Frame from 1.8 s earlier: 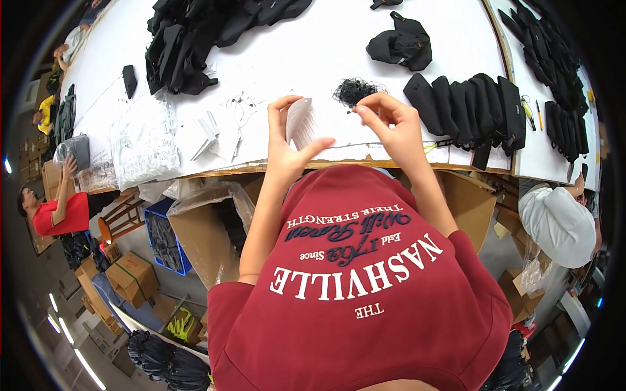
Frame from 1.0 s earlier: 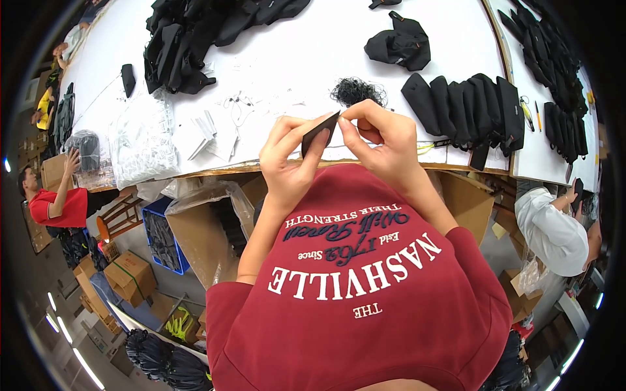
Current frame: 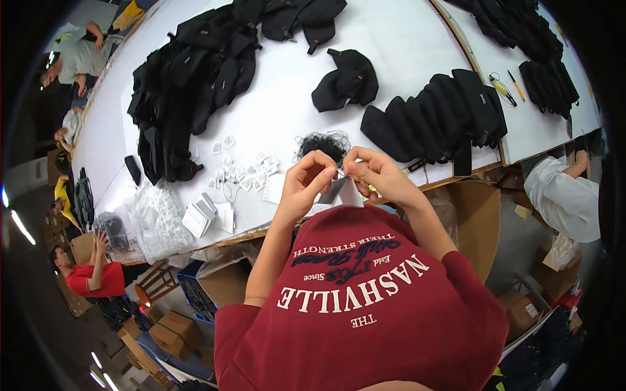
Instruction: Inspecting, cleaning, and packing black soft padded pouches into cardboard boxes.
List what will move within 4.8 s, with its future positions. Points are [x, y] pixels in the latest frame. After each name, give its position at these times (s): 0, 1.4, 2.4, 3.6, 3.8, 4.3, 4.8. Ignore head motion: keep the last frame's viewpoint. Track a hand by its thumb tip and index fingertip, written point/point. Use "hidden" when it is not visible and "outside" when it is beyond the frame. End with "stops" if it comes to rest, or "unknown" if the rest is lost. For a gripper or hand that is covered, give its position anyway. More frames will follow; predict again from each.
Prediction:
black zippered pouch: [336, 89] [325, 167] [341, 199] [365, 214] [365, 207] [334, 190] [345, 195]
black hang tag with white card: [340, 192] hidden [376, 235] [400, 240] [410, 221] [392, 183] [302, 161]
black tag string: [339, 172] [331, 161] [365, 216] [389, 202] [416, 200] hidden hidden
left hand: [332, 169]/[333, 169] [321, 170]/[319, 166] [355, 226]/[354, 223] [357, 210]/[370, 197] [357, 221]/[368, 196] [311, 209]/[318, 179] [308, 204]/[306, 189]
right hand: [345, 171]/[347, 175] [349, 171]/[350, 166] [372, 214]/[371, 213] [400, 190]/[392, 193] [431, 182]/[423, 189] [396, 173]/[384, 150] [370, 201]/[363, 188]

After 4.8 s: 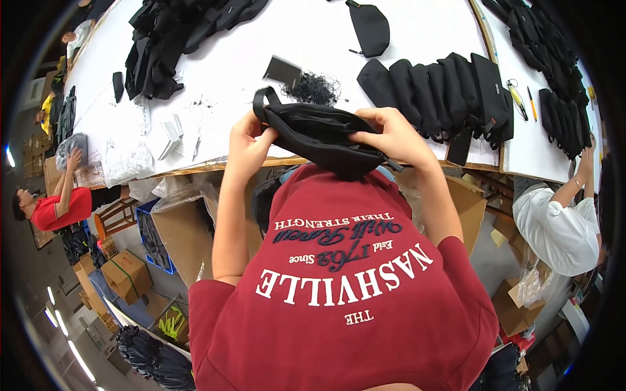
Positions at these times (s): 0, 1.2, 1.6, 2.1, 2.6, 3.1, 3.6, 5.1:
black zippered pouch: [323, 137] [327, 131] [325, 134] [333, 132] [345, 136] [337, 154] [342, 157] [318, 158]
black hang tag with white card: [283, 71] [388, 138] hidden hidden hidden hidden hidden hidden
left hand: [277, 130]/[280, 114] [312, 149]/[312, 137] [315, 158]/[312, 146] [319, 160]/[321, 150] [336, 172]/[325, 149] [325, 161]/[321, 149] [337, 172]/[335, 164] [311, 187]/[318, 177]
right hand: [350, 142]/[345, 128] [328, 150]/[327, 158] [328, 154]/[324, 152] [331, 159]/[330, 155] [337, 156]/[341, 160] [347, 141]/[351, 137] [352, 169]/[351, 158] [350, 194]/[347, 169]

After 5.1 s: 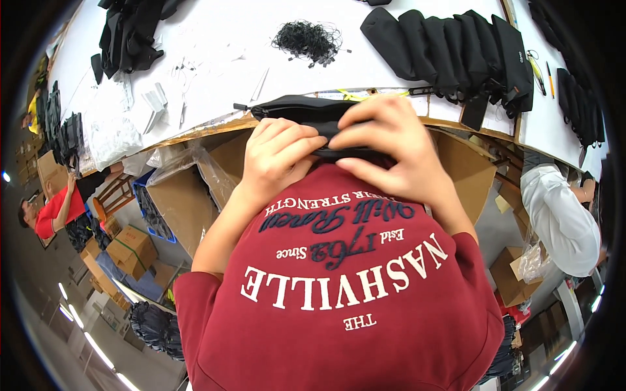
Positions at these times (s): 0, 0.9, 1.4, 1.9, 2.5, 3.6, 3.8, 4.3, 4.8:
black zippered pouch: [318, 119] [314, 121] [342, 120] [341, 115] [358, 118] [323, 45] [294, 35] [241, 30] [309, 105]
black hang tag with white card: hidden [466, 93] [433, 26] [437, 33] hidden hidden hidden hidden hidden
left hand: [310, 152]/[318, 141] [289, 144]/[284, 129] [325, 146]/[318, 132] [322, 141]/[314, 126] [331, 123]/[332, 111] [291, 29]/[289, 16] [269, 31]/[236, 5] [209, 26]/[218, 13] [297, 52]/[305, 32]
right hand: [357, 163]/[353, 133] [463, 108]/[464, 94] [438, 18]/[427, 28] [448, 24]/[435, 28] [339, 100]/[356, 98] [343, 65]/[344, 55] [325, 60]/[325, 46] [315, 45]/[336, 54] [326, 30]/[329, 7]

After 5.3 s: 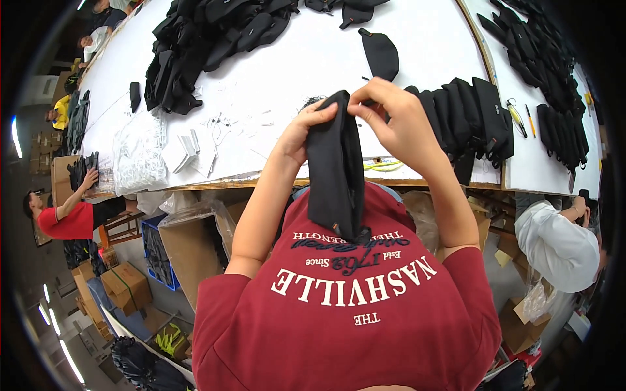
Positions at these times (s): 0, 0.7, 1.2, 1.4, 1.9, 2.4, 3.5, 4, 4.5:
black zippered pouch: [335, 166] [323, 158] [297, 124] [314, 123] [329, 148] [373, 119] [447, 104] stops
black hang tag with white card: hidden hidden hidden hidden hidden hidden [267, 143] [279, 139] [296, 145]
left hand: [329, 103]/[340, 104] [323, 105]/[333, 98] [279, 77]/[290, 75] [270, 87]/[279, 73] [298, 142]/[277, 114] [297, 124]/[294, 113] [258, 149]/[248, 149] [291, 142]/[270, 129] [312, 149]/[294, 135]
right hand: [356, 113]/[361, 109] [339, 153]/[342, 148] [331, 168]/[331, 157] [352, 136]/[350, 117] [383, 130]/[362, 106] [410, 121]/[408, 107] [383, 154]/[387, 146] [375, 152]/[376, 148] [371, 145]/[373, 143]

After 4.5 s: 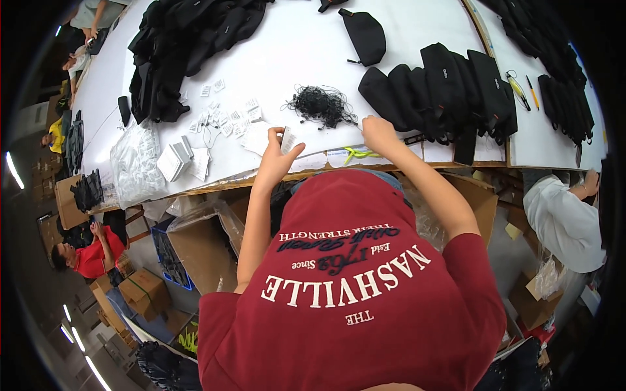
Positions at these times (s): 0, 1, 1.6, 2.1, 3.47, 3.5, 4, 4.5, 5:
black zippered pouch: [365, 37] [365, 37] [365, 37] [365, 37] [309, 90] [306, 95] [287, 138] [296, 97] [294, 157]
black hang tag with white card: [287, 142] [320, 149] [324, 165] [349, 90] [331, 108] [330, 112] [308, 141] [306, 136] [293, 195]
black tag string: [356, 124] [336, 126] [334, 140] hidden hidden hidden [295, 120] [288, 144] [280, 174]
left hand: [303, 145]/[283, 132] [328, 146]/[325, 131] [326, 138]/[329, 142] [346, 71]/[347, 76] [284, 94]/[285, 89] [273, 97]/[275, 93] [284, 134]/[286, 135] [293, 124]/[290, 125] [278, 163]/[280, 158]
right hand: [366, 131]/[368, 129] [340, 135]/[344, 131] [339, 146]/[341, 142] [354, 98]/[354, 102] [336, 97]/[335, 91] [341, 98]/[340, 93] [307, 110]/[307, 113] [305, 115]/[307, 116] [277, 175]/[293, 179]

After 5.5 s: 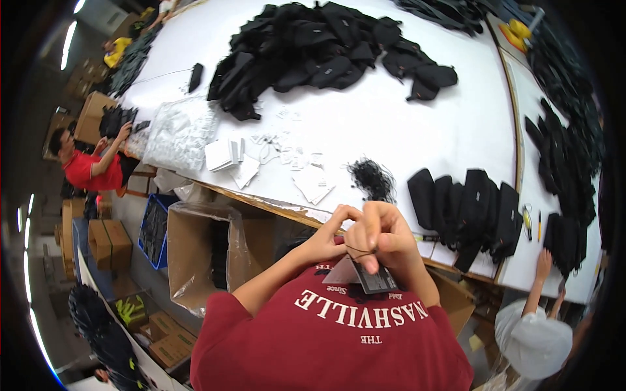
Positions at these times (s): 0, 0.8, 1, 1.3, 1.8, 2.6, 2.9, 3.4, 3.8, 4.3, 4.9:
black zippered pouch: [366, 220] [383, 227] [383, 224] [380, 221] [357, 212] [358, 220] [371, 233] [370, 234] [367, 220] [357, 220] [364, 219]
black hang tag with white card: [364, 276] [418, 256] [415, 255] [409, 262] [391, 258] [473, 202] [437, 177] [421, 175] [363, 196] hidden hidden
black tag string: [360, 251] [441, 218] [438, 225] [431, 239] hidden hidden hidden hidden hidden hidden hidden
small white desiccant packet: hidden hidden hidden hidden hidden hidden hidden hidden hidden [320, 170] [338, 194]
left hand: [359, 249]/[364, 223] [364, 239]/[365, 230] [365, 237]/[364, 228] [364, 231]/[363, 224] [346, 216]/[343, 211] [343, 223]/[336, 219] [349, 239]/[343, 231] [353, 242]/[348, 234] [355, 234]/[353, 224] [335, 185]/[334, 178] [342, 199]/[342, 189]
right hand: [379, 242]/[377, 244] [465, 205]/[458, 214] [459, 211]/[449, 219] [452, 224]/[443, 230] [389, 259]/[397, 227] [479, 214]/[464, 205] [443, 176]/[426, 183] [424, 174]/[419, 189] [378, 212]/[387, 217] [371, 239]/[380, 232] [394, 242]/[386, 230]

